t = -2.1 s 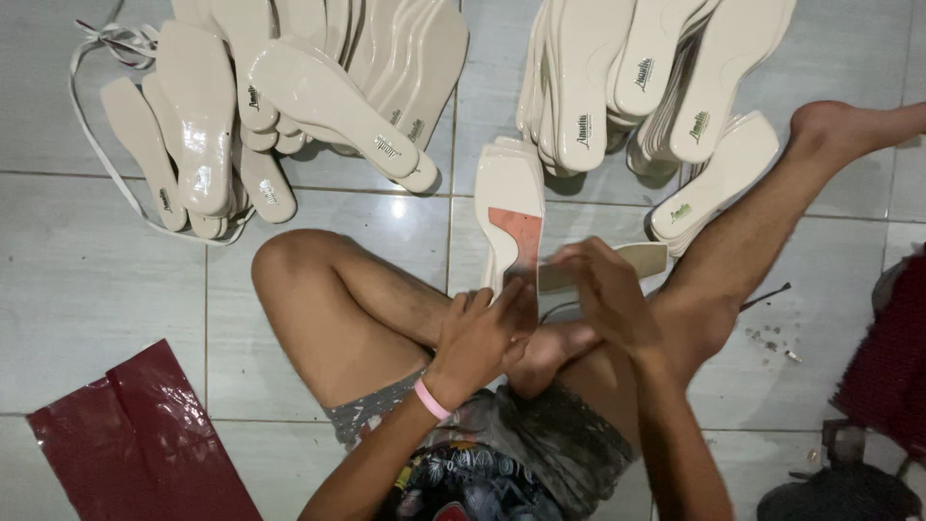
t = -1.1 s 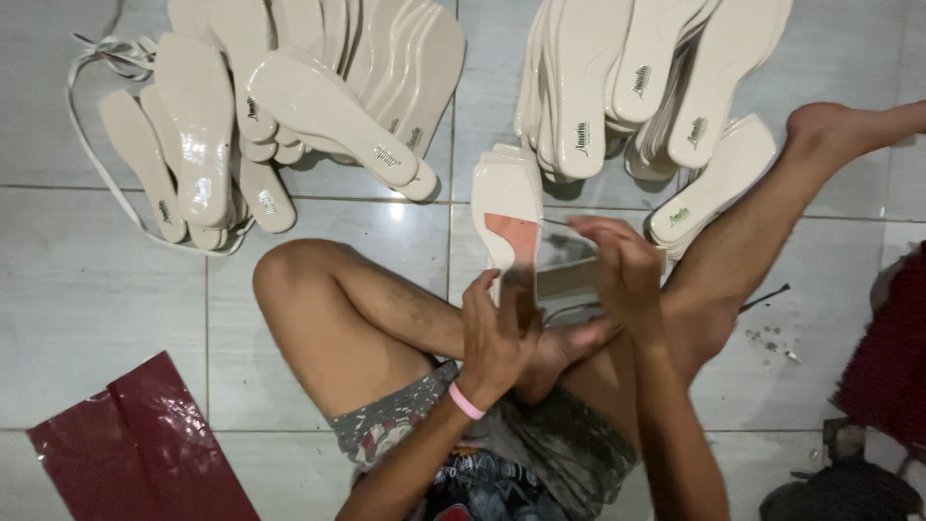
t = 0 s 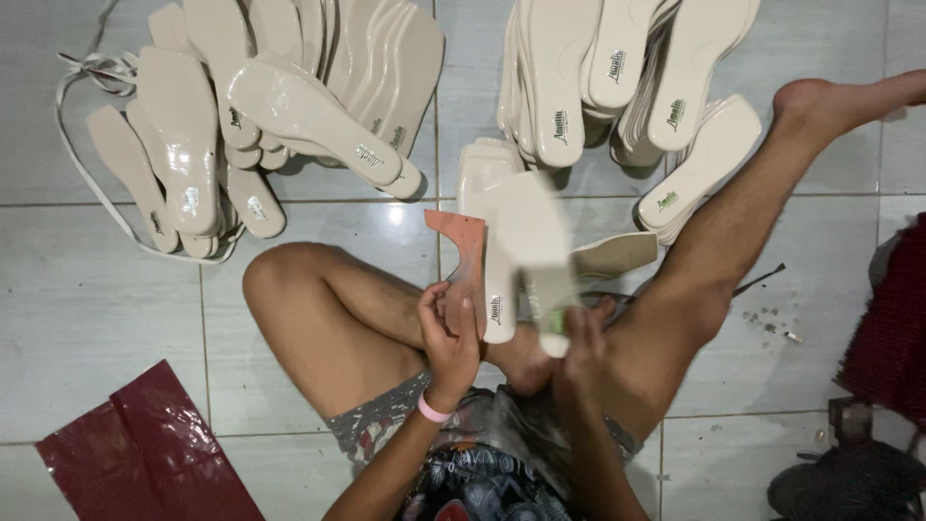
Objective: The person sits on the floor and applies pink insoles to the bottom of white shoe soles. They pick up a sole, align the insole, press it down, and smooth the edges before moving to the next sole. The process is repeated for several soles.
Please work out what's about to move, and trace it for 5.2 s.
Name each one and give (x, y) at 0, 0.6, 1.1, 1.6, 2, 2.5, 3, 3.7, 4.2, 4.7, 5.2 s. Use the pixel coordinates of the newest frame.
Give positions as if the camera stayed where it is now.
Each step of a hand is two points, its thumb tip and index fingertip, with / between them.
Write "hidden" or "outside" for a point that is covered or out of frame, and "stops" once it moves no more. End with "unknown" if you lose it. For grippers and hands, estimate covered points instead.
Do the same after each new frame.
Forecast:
pink insole template: (466, 271) (503, 273) (504, 277) (502, 277) (501, 278) (504, 264) (506, 272) (503, 255) (482, 261) (499, 272) (497, 269)
white shoe sole: (538, 260) (625, 240) (625, 240) (625, 240) (625, 240) (625, 240) (625, 240) (625, 240) hidden hidden hidden
white shoe sole: (492, 246) (492, 246) (492, 246) (492, 246) (492, 246) (492, 246) (492, 246) (492, 253) (638, 231) stops
left hand: (469, 305)/(448, 284) (495, 353)/(501, 286) (500, 352)/(504, 290) (500, 354)/(508, 292) (496, 352)/(509, 296) (496, 345)/(497, 331) (498, 346)/(499, 316) (493, 305)/(476, 280) (488, 337)/(475, 264) (485, 343)/(493, 291) (483, 343)/(499, 291)
right hand: (570, 311)/(558, 303) (529, 330)/(540, 296) (508, 349)/(521, 292) (508, 352)/(520, 296) (512, 348)/(525, 296) (526, 275)/(513, 262) (515, 259)/(497, 239) (535, 299)/(536, 292) (583, 305)/(611, 281) (512, 333)/(519, 290) (509, 329)/(511, 286)

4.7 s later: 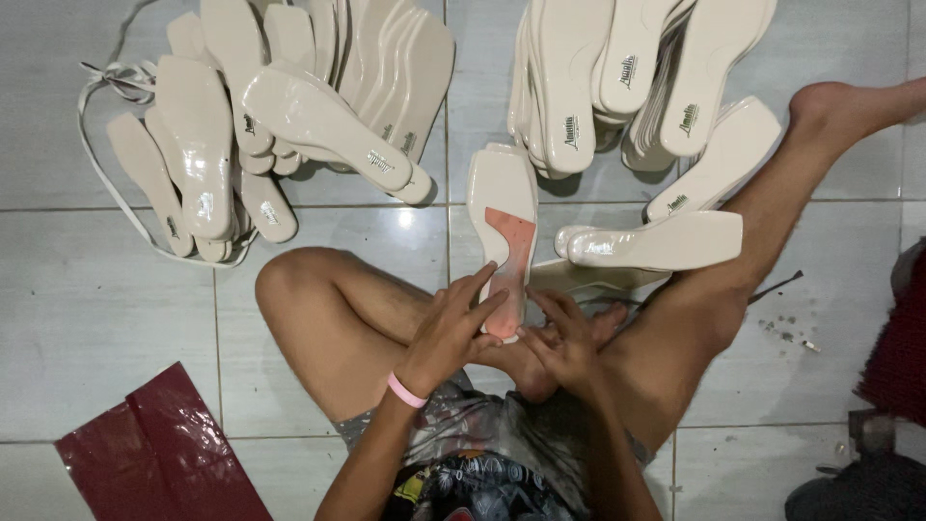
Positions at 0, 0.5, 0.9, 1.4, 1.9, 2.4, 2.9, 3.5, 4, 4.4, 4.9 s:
pink insole template: (511, 272) (509, 269) (508, 268) (508, 253) (502, 264) (504, 267) (507, 279) (494, 272) (493, 267) (501, 263) (503, 261)
white shoe sole: (502, 245) (502, 245) (502, 245) (502, 245) (502, 245) (498, 247) (503, 260) (636, 258) (599, 226) stops
left hand: (495, 344)/(504, 292) (493, 343)/(510, 291) (494, 342)/(509, 293) (496, 338)/(506, 293) (510, 314)/(491, 281) (498, 302)/(477, 265) (504, 302)/(478, 274) (487, 302)/(476, 284) (487, 341)/(490, 274) (497, 333)/(501, 270) (497, 328)/(504, 272)
right hand: (523, 333)/(530, 291) (519, 330)/(522, 287) (560, 289)/(562, 271) (521, 264)/(508, 256) (552, 242)/(536, 226) (515, 310)/(521, 295) (520, 312)/(522, 302) (639, 317)/(639, 304) (541, 324)/(548, 290) (513, 327)/(520, 283) (512, 329)/(518, 281)

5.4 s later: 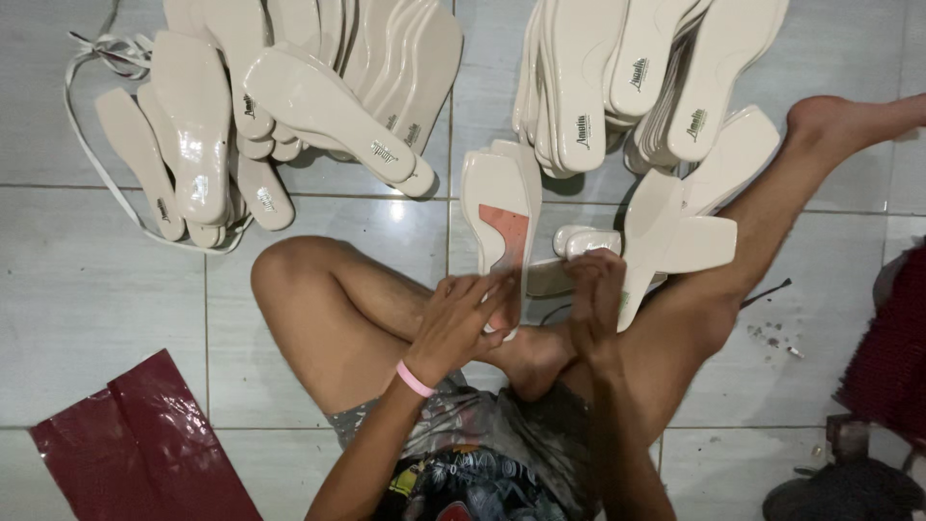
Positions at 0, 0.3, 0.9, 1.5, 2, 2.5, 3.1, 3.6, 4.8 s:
pink insole template: (508, 265) (508, 255) (502, 260) (503, 282) (489, 280) (503, 281) (469, 272) (497, 281) (514, 269)
white shoe sole: (496, 245) (496, 245) (496, 245) (537, 254) (583, 267) (686, 260) stops
white shoe sole: hidden hidden hidden (490, 229) (490, 229) (490, 229) (570, 294) (512, 243) (504, 240)
left hand: (501, 332)/(508, 282) (496, 335)/(495, 307) (516, 325)/(494, 285) (497, 299)/(486, 282) (489, 293)/(460, 255) (502, 297)/(486, 261) (469, 291)/(456, 261) (488, 305)/(485, 276) (510, 336)/(517, 276)
right hand: (568, 274)/(560, 264) (522, 270)/(506, 258) (507, 223)/(501, 214) (528, 302)/(545, 281) (582, 308)/(591, 289) (543, 322)/(566, 289) (560, 350)/(569, 343) (528, 300)/(545, 261) (520, 336)/(535, 281)

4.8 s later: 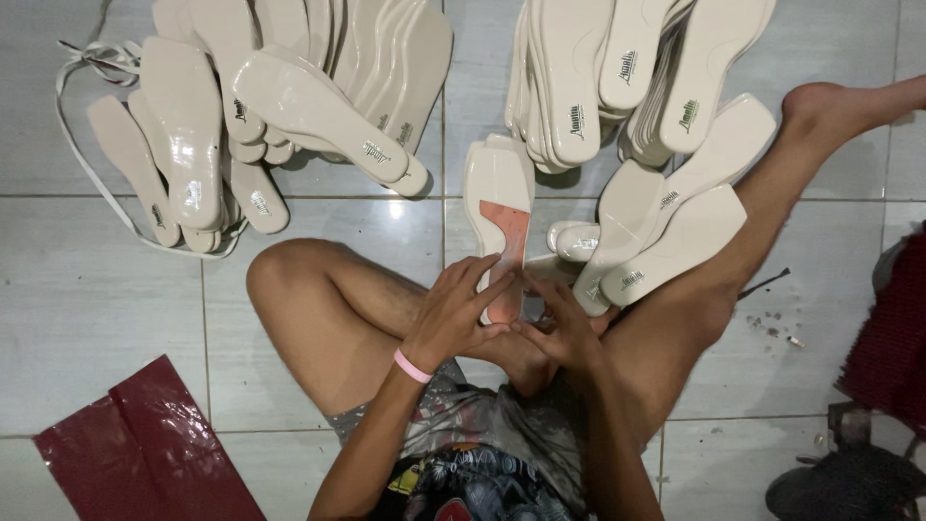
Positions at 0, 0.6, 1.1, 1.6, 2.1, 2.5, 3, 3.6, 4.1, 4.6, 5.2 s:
pink insole template: (508, 263) (509, 262) (508, 252) (506, 258) (489, 245) (492, 250) (507, 256) stops
white shoe sole: (499, 234) (499, 234) (499, 234) (499, 234) (504, 243) (674, 249) stops
left hand: (505, 330)/(510, 269) (502, 330)/(509, 275) (499, 328)/(499, 290) (517, 323)/(505, 275) (494, 285)/(466, 260) (497, 295)/(475, 267) (503, 330)/(507, 261) (498, 322)/(505, 260) stops
right hand: (516, 330)/(529, 275) (569, 267)/(564, 257) (519, 261)/(503, 253) (511, 223)/(507, 217) (522, 297)/(527, 288) (634, 311)/(642, 299) (524, 320)/(531, 280) (510, 328)/(527, 270) (512, 321)/(524, 267) (511, 320)/(522, 265) (550, 278)/(553, 258)

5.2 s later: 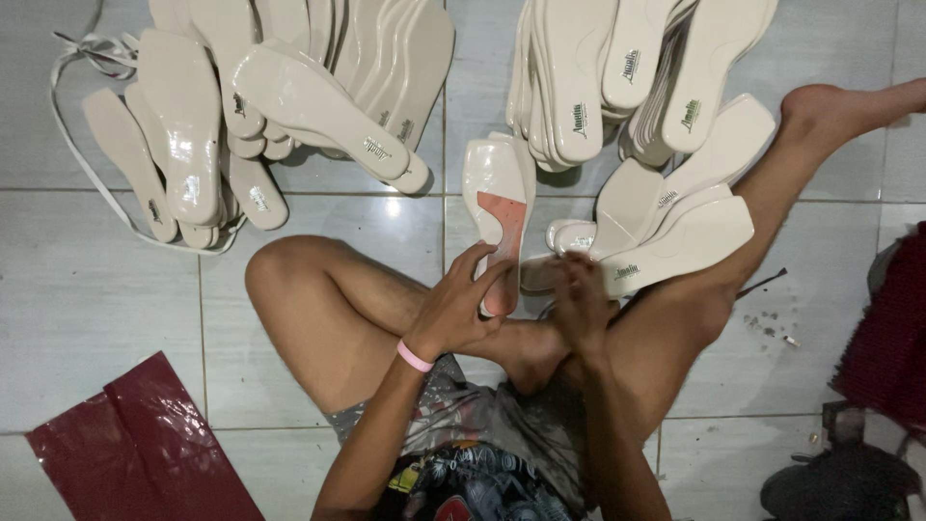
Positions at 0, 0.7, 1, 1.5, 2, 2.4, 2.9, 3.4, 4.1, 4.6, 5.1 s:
pink insole template: (505, 253) (506, 244) (505, 252) (486, 237) (489, 242) (501, 252) (505, 252) (506, 252) (505, 241) (501, 249) (511, 250)
white shoe sole: (495, 229) (495, 229) (495, 229) (494, 232) (689, 242) (701, 250) stops
white shoe sole: hidden hidden hidden hidden (496, 227) (496, 227) (496, 227) (496, 227) (496, 227) (496, 227) (511, 242)
left hand: (497, 319)/(509, 262) (495, 320)/(496, 290) (497, 318)/(497, 291) (489, 277)/(462, 249) (478, 285)/(460, 263) (483, 319)/(496, 252) (488, 320)/(504, 265) (488, 320)/(507, 268) (480, 308)/(493, 278) (485, 308)/(496, 277) (496, 289)/(476, 265)
right hand: (551, 278)/(555, 257) (515, 252)/(503, 244) (499, 221)/(493, 204) (525, 275)/(528, 261) (646, 309)/(661, 305) (543, 304)/(560, 271) (509, 314)/(519, 270) (515, 309)/(528, 271) (517, 245)/(504, 241) (498, 217)/(494, 204) (530, 292)/(534, 283)

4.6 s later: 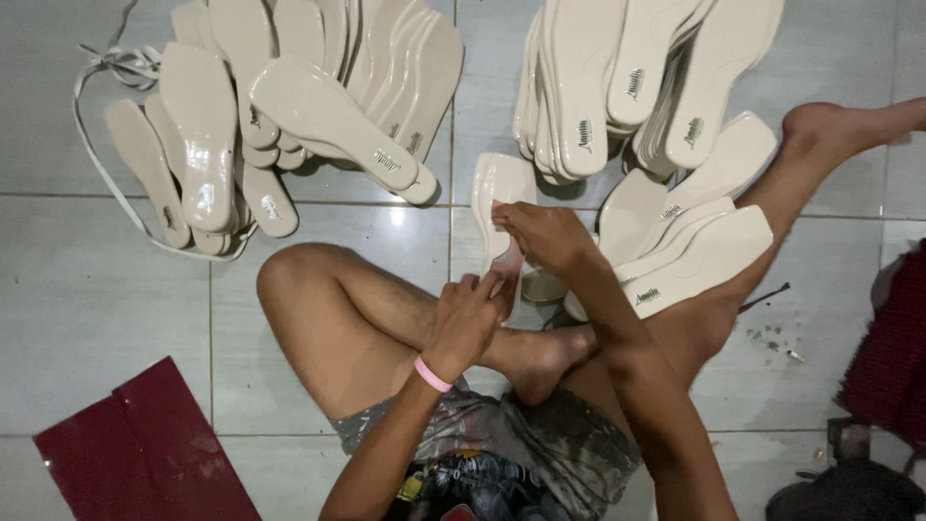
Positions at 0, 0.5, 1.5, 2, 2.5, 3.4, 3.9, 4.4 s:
white shoe sole: (499, 236) (519, 254) (713, 302) stops
white shoe sole: hidden hidden (501, 241) (501, 241) (501, 241) (499, 249) (672, 266) (686, 266)
left hand: (492, 319)/(504, 288) (503, 300)/(484, 275) (499, 331)/(508, 278) (497, 331)/(508, 278) (494, 324)/(505, 281) (500, 291)/(481, 270) (501, 309)/(481, 280) (504, 334)/(511, 274)
right hand: (508, 229)/(503, 217) (537, 303)/(540, 295) (517, 320)/(526, 280) (515, 323)/(525, 280) (530, 255)/(521, 250) (551, 261)/(545, 257) (657, 325)/(684, 318) (524, 317)/(526, 288)

